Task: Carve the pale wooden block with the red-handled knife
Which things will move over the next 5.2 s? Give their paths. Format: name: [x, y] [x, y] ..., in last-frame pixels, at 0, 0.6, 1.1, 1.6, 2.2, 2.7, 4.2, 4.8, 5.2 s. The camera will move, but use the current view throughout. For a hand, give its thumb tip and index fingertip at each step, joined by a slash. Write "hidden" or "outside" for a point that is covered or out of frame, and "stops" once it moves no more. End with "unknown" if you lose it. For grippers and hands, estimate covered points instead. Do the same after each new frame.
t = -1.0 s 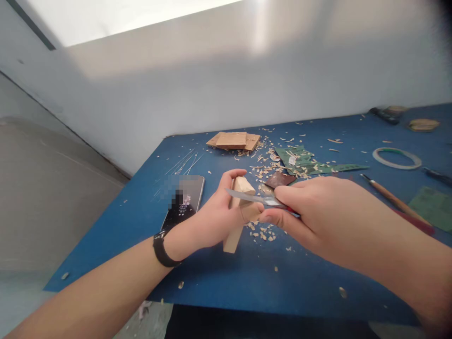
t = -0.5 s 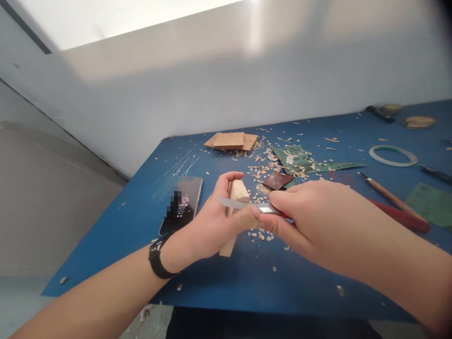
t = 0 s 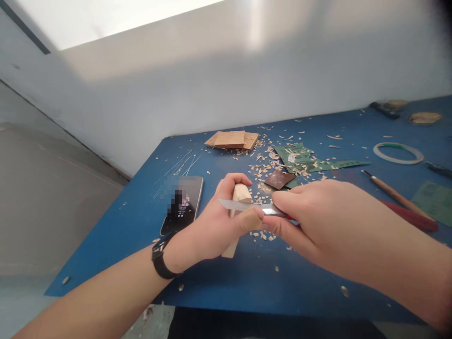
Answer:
left hand: [261, 208]/[250, 188] [271, 206]/[250, 190] [269, 208]/[248, 189] [270, 208]/[250, 189] [267, 202]/[251, 190] [267, 203]/[253, 192] [274, 210]/[251, 188] [277, 209]/[253, 189] [278, 210]/[252, 188]
right hand: [261, 210]/[297, 232] [269, 211]/[297, 235] [269, 211]/[299, 233] [262, 217]/[298, 234] [264, 209]/[293, 228] [262, 211]/[300, 231] [269, 211]/[293, 223] stops

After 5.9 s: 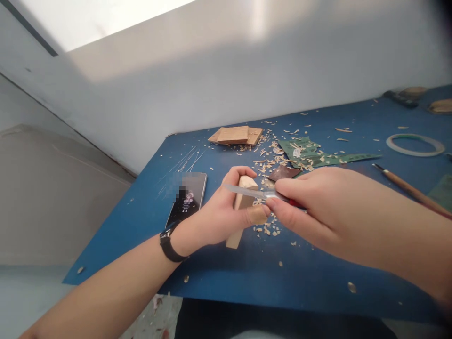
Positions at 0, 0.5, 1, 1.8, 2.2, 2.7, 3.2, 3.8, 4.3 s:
pale wooden block: [241, 211] [240, 208] [240, 210] [229, 206] [227, 202] [224, 197] [215, 189] [211, 184] [210, 190]
red-handled carving knife: [275, 196] [268, 190] [266, 191] [251, 181] [240, 175] [240, 175] [241, 171] [237, 171] [236, 174]
left hand: [275, 206]/[256, 180] [264, 191]/[254, 177] [262, 190]/[251, 176] [248, 185]/[237, 172] [246, 181]/[228, 171] [237, 181]/[224, 164] [237, 181]/[220, 156] [233, 177]/[211, 151] [233, 185]/[220, 155]
right hand: [269, 200]/[305, 221] [263, 193]/[305, 214] [264, 192]/[302, 212] [244, 181]/[287, 196] [235, 176]/[274, 185] [233, 180]/[272, 189] [229, 176]/[263, 184] [223, 177]/[261, 181] [223, 181]/[259, 184]

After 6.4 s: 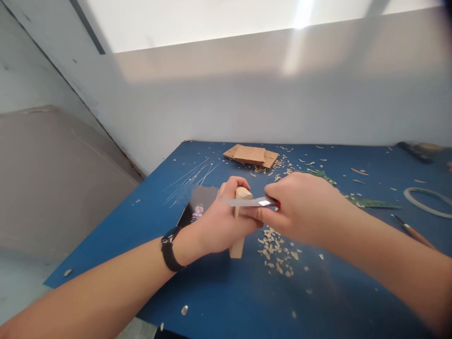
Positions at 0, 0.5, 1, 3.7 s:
right hand: [251, 207]/[285, 217] [257, 208]/[286, 222] [258, 210]/[286, 224] [262, 206]/[287, 223]

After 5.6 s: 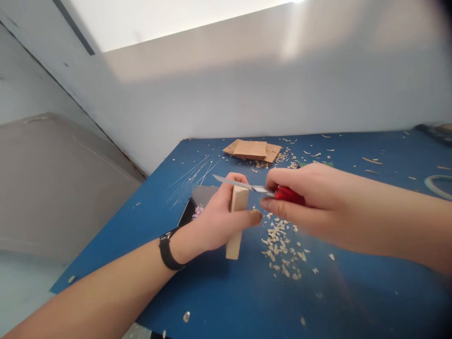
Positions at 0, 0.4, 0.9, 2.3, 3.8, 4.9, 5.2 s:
pale wooden block: [237, 222] [238, 222] [239, 223] [264, 237] [281, 246] [279, 249] [280, 249]
red-handled carving knife: hidden [269, 209] [263, 213] [300, 234] [305, 208] [302, 245] [296, 248]
left hand: [264, 217]/[246, 191] [271, 235]/[255, 186] [265, 235]/[244, 170] [256, 314]/[269, 178] [289, 247]/[271, 234] [285, 233]/[289, 220] [287, 239]/[290, 219]

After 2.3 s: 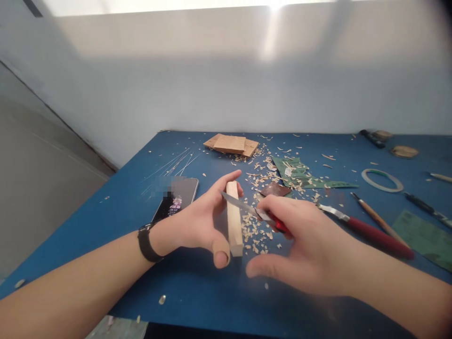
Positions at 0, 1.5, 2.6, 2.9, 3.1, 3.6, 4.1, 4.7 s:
pale wooden block: [234, 219] [248, 226] stops
red-handled carving knife: [264, 216] [270, 195] [268, 227] [264, 230] [265, 228] [266, 225] [264, 225] [263, 229]
left hand: [221, 278]/[243, 170] [253, 225]/[241, 217] [252, 215]/[259, 207] [253, 220]/[259, 206] [255, 219]/[259, 208] [250, 207]/[255, 208] [252, 212]/[257, 208] [251, 213]/[257, 207]
right hand: [238, 272]/[271, 237] [261, 201]/[272, 208] [264, 235]/[264, 236] [279, 248]/[269, 251] [278, 242]/[270, 246] [276, 236]/[271, 239] [263, 232]/[266, 236] [269, 241]/[266, 242]

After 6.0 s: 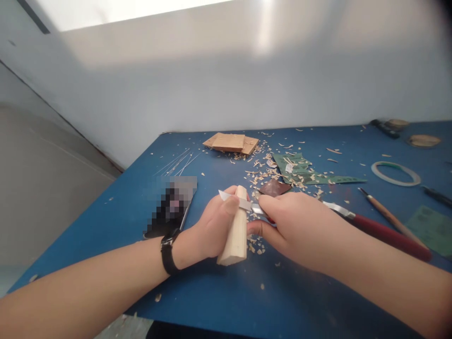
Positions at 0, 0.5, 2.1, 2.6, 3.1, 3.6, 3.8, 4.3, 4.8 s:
pale wooden block: [236, 227] [241, 229] [242, 228] [241, 231] [239, 236] stops
red-handled carving knife: [263, 211] [265, 225] [266, 211] [263, 217] [260, 227] [261, 227] [261, 226] [262, 224] [268, 214]
left hand: [240, 192]/[245, 207] [248, 211]/[253, 209] [250, 194]/[250, 208] unknown
right hand: [251, 221]/[264, 223] [264, 231]/[265, 235] [268, 221]/[271, 220] [260, 229]/[262, 226] [265, 236]/[260, 233] [254, 236]/[257, 233] [253, 237]/[255, 236] [261, 232]/[266, 234] [259, 229]/[272, 226]

